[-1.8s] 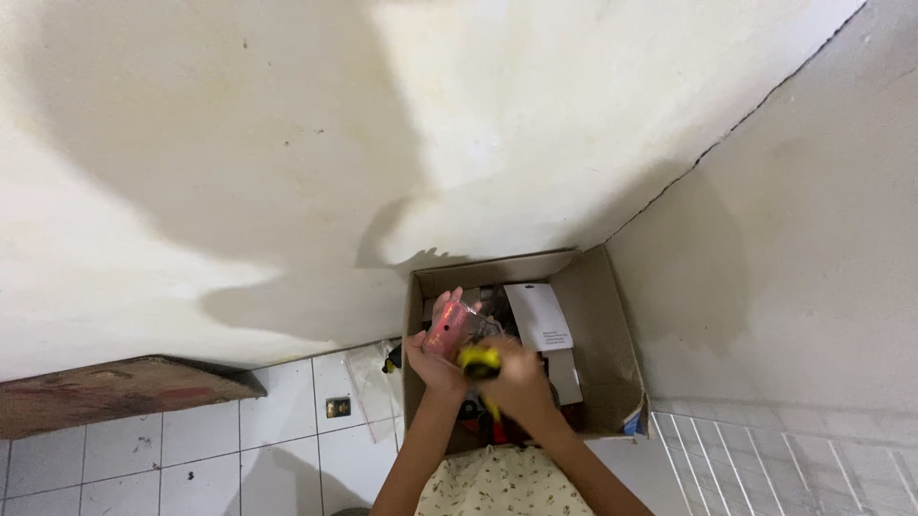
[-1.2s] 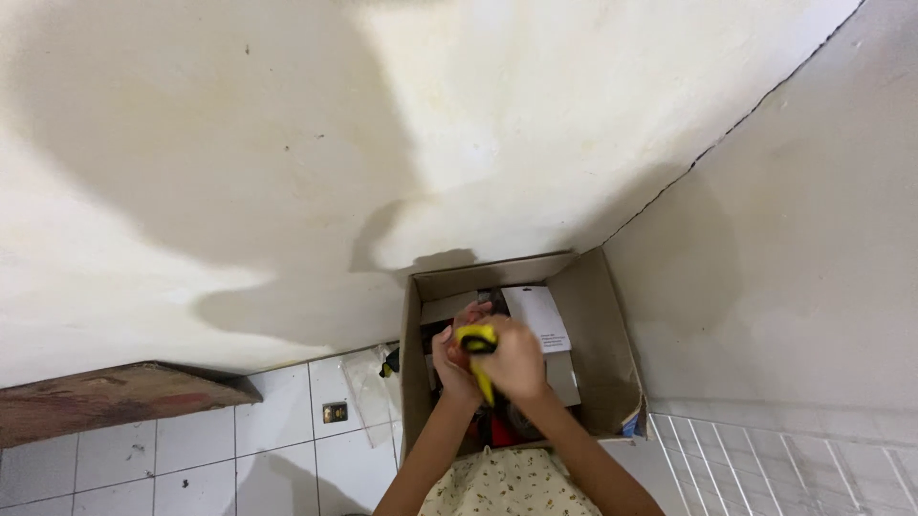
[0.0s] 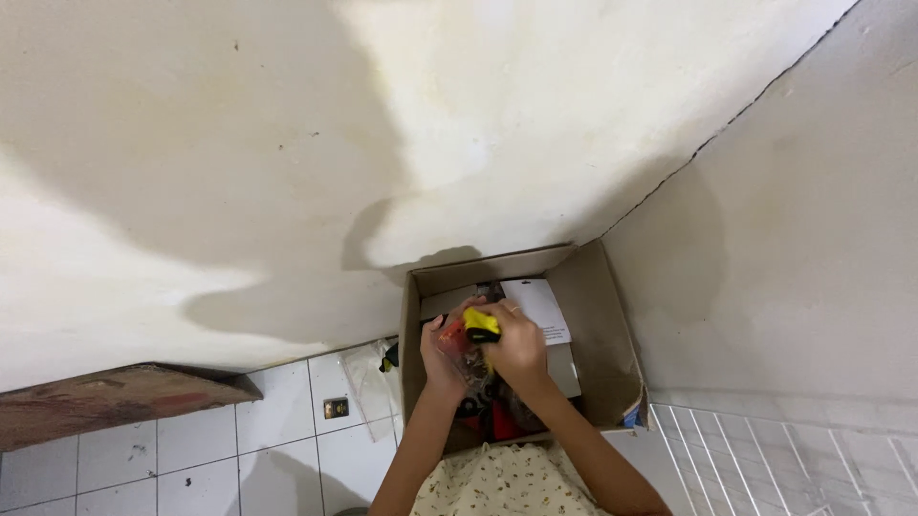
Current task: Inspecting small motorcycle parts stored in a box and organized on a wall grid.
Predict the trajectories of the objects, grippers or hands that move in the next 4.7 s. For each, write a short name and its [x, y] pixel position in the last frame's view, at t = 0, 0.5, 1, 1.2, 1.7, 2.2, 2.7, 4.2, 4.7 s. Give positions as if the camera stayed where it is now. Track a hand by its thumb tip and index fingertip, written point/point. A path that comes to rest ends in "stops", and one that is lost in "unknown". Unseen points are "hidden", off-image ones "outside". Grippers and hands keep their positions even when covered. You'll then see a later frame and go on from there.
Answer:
clear plastic parts bag with red label: [460, 345] [459, 334] [453, 338] [450, 341] [451, 331] [452, 336] [452, 335] [456, 331] [464, 322]
yellow and black cloth: [482, 330] [462, 368] [475, 348] [489, 352] [471, 372] [493, 360] [480, 374] [465, 387] [463, 354]
left hand: [439, 315]/[469, 297] [429, 322]/[462, 302] [414, 314]/[468, 302] [418, 320]/[456, 297] [419, 319]/[453, 294] [420, 319]/[458, 294] [420, 318]/[458, 294] [415, 309]/[467, 292] [434, 319]/[465, 312]
right hand: [484, 350]/[472, 319] [466, 375]/[461, 348] [476, 364]/[468, 334] [484, 358]/[483, 334] [476, 383]/[469, 356] [491, 366]/[487, 342] [498, 386]/[470, 356] [488, 394]/[457, 371] [464, 351]/[459, 328]

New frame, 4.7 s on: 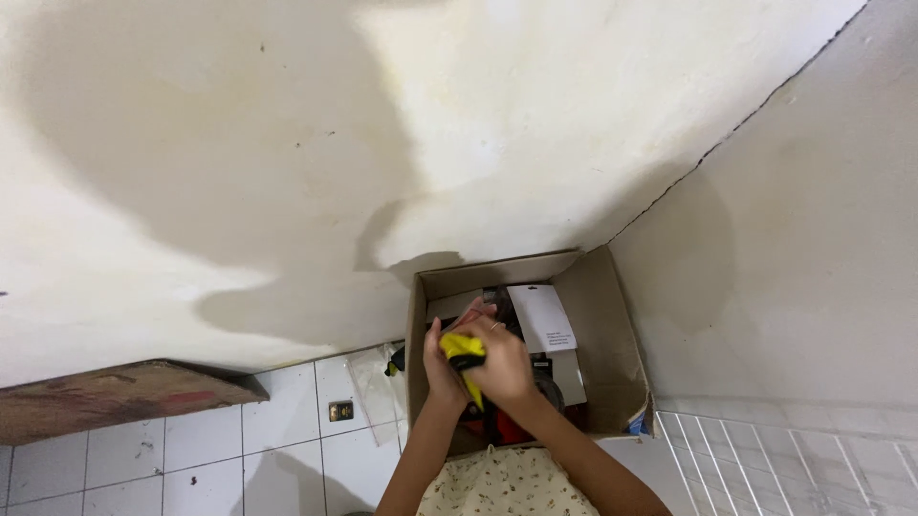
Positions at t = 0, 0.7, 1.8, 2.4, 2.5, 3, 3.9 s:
clear plastic parts bag with red label: [465, 324] [456, 337] [460, 329] [470, 327] [470, 329] [462, 352] [448, 356]
yellow and black cloth: [463, 355] [476, 382] [462, 361] [470, 362] [473, 361] [494, 346] [473, 340]
left hand: [435, 320]/[466, 314] [416, 318]/[448, 296] [428, 321]/[475, 300] [452, 314]/[487, 308] [458, 311]/[493, 308] [436, 324]/[468, 306] [434, 333]/[460, 317]
right hand: [465, 353]/[459, 329] [488, 389]/[472, 364] [469, 360]/[464, 340] [460, 359]/[462, 341] [463, 358]/[465, 339] [489, 347]/[494, 328] [478, 350]/[468, 323]

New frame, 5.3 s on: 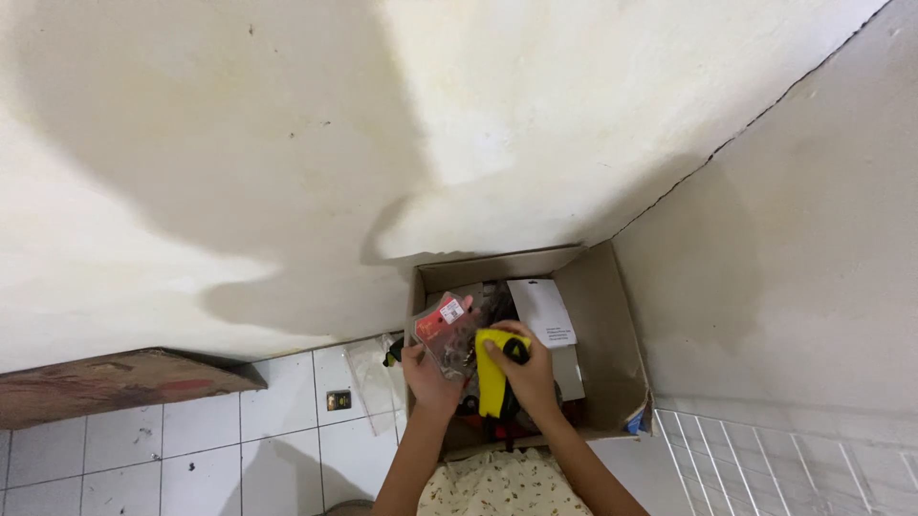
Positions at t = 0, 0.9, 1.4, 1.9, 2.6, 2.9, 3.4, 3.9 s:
clear plastic parts bag with red label: [446, 337] [450, 343] [455, 347] [453, 353] [449, 345] [457, 344] [479, 360] [470, 356]
yellow and black cloth: [496, 364] [492, 355] [498, 339] [491, 347] [474, 399] [519, 351] [503, 336] [495, 352]
left hand: [417, 348]/[440, 300] [410, 337]/[435, 302] [401, 334]/[442, 304] [410, 330]/[456, 306] [406, 329]/[441, 303] [404, 331]/[440, 312] [448, 321]/[484, 312] [456, 331]/[480, 321]
right hand: [485, 344]/[494, 329] [479, 344]/[485, 329] [494, 344]/[484, 318] [486, 350]/[479, 328] [492, 419]/[466, 381] [515, 345]/[511, 318] [501, 349]/[498, 323] [484, 341]/[492, 324]

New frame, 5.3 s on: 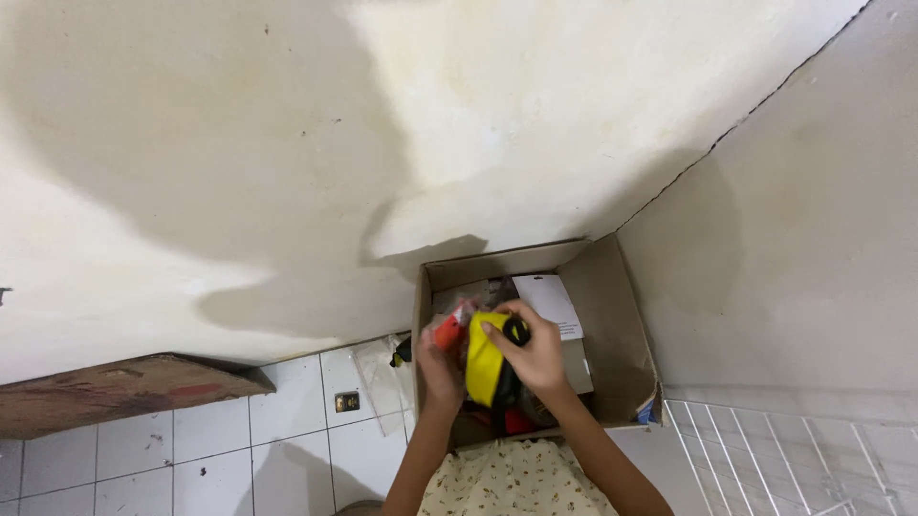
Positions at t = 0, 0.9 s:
clear plastic parts bag with red label: [452, 331] [482, 340]
yellow and black cloth: [491, 350] [508, 402]
left hand: [428, 321]/[444, 316] [446, 328]/[496, 316]
right hand: [485, 325]/[493, 310] [500, 408]/[496, 387]

